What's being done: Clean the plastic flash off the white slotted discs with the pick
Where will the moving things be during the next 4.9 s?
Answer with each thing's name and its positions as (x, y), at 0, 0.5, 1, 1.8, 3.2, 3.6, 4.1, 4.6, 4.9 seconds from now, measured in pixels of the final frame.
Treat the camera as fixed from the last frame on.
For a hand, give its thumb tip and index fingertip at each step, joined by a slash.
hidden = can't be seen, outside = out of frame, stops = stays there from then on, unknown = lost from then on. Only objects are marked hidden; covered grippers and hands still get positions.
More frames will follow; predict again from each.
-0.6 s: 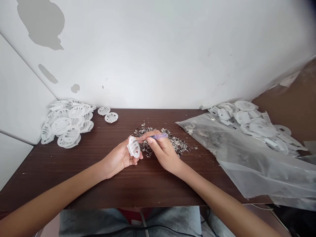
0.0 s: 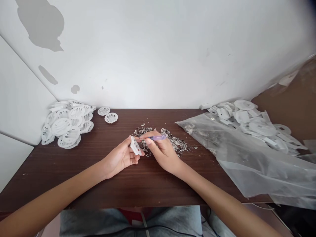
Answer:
white slotted disc: (135, 146) (137, 141) (142, 141) (144, 141) (144, 142) (144, 141) stops
purple-handled pick: (153, 138) (155, 146) (160, 136) (161, 133) (161, 133) (161, 133) (162, 134) stops
left hand: (134, 134)/(142, 144) (133, 134)/(141, 145) (135, 137)/(145, 143) (136, 140)/(140, 137) (137, 142)/(140, 138) (137, 142)/(140, 138) (138, 144)/(137, 144) (138, 142)/(136, 144) (137, 140)/(137, 141)
right hand: (146, 139)/(140, 140) (143, 145)/(137, 144) (147, 134)/(145, 140) (148, 132)/(146, 138) (148, 133)/(147, 138) (149, 132)/(152, 139) (150, 134)/(152, 140) (146, 136)/(149, 144) (148, 134)/(149, 141)

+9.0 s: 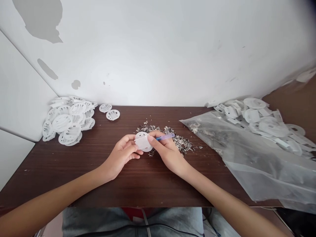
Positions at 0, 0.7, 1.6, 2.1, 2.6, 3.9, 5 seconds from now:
left hand: (142, 144)/(141, 139) (143, 144)/(141, 140) (144, 142)/(142, 142) (139, 137)/(141, 143) (137, 136)/(140, 143) (141, 140)/(141, 140) (140, 138)/(142, 140)
right hand: (148, 136)/(146, 142) (149, 134)/(147, 139) (150, 133)/(149, 139) (149, 134)/(149, 140) (149, 134)/(148, 139) (150, 133)/(150, 139) (151, 133)/(151, 138)

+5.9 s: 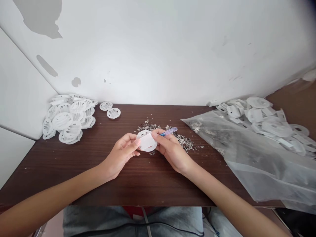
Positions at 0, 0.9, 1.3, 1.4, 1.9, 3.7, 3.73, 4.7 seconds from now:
white slotted disc: (147, 141) (145, 141) (144, 141) (142, 141) (133, 132) hidden hidden hidden
purple-handled pick: hidden hidden hidden hidden (244, 129) hidden hidden (191, 139)
left hand: (142, 140)/(141, 142) (138, 136)/(142, 134) (136, 143)/(137, 140) (136, 145)/(134, 144) (124, 135)/(127, 137) (85, 160)/(92, 149) (85, 160)/(92, 149) (131, 134)/(131, 134)
right hand: (152, 133)/(151, 138) (151, 133)/(150, 140) (155, 131)/(148, 136) (160, 126)/(153, 131) (171, 119)/(166, 119) (225, 107)/(231, 108) (225, 107)/(231, 108) (161, 143)/(160, 140)

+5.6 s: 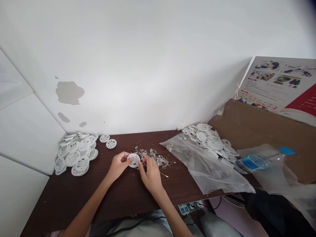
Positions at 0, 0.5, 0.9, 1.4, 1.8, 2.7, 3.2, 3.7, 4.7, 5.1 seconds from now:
white slotted disc: (133, 160) (136, 160) (136, 160) (131, 152) (130, 150) (128, 149) (131, 151) (132, 152) (131, 152) (130, 151)
left hand: (134, 158)/(132, 158) (133, 158)/(134, 158) (133, 158)/(133, 161) (129, 154)/(127, 156) (128, 153)/(124, 156) (126, 151)/(124, 152) (128, 153)/(126, 155) (129, 153)/(127, 154) (127, 151)/(126, 153) (127, 151)/(126, 152)
right hand: (141, 163)/(141, 155) (141, 159)/(138, 156) (142, 160)/(139, 155) (152, 155)/(149, 150) (158, 153)/(154, 147) (153, 153)/(151, 154) (153, 147)/(152, 148) (135, 144)/(134, 143) (135, 149)/(133, 147) (134, 149)/(132, 147)

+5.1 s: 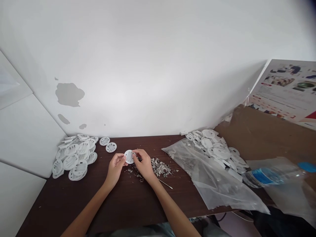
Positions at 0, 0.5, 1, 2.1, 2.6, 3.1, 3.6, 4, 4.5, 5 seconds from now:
purple-handled pick: (163, 182) (163, 182) (163, 182) (163, 182) (159, 179) (150, 175) (153, 188) (140, 180) stops
white slotted disc: (129, 157) (132, 157) (139, 152) (136, 158) (133, 167) (131, 171) (129, 175) (130, 176) (131, 176) (134, 178)
left hand: (126, 156)/(126, 157) (128, 157)/(127, 156) (141, 151)/(141, 150) (133, 151)/(143, 158) (137, 164)/(137, 160) (136, 171)/(133, 166) (133, 175)/(129, 169) (134, 176)/(130, 170) (135, 178)/(131, 171) (136, 181)/(135, 174)
right hand: (134, 155)/(132, 152) (135, 153)/(132, 153) (142, 149)/(141, 149) (142, 157)/(142, 155) (164, 183)/(163, 177) (159, 183)/(153, 177) (146, 188)/(140, 186) (140, 182)/(139, 182) (140, 182)/(137, 181) (141, 183)/(140, 184)

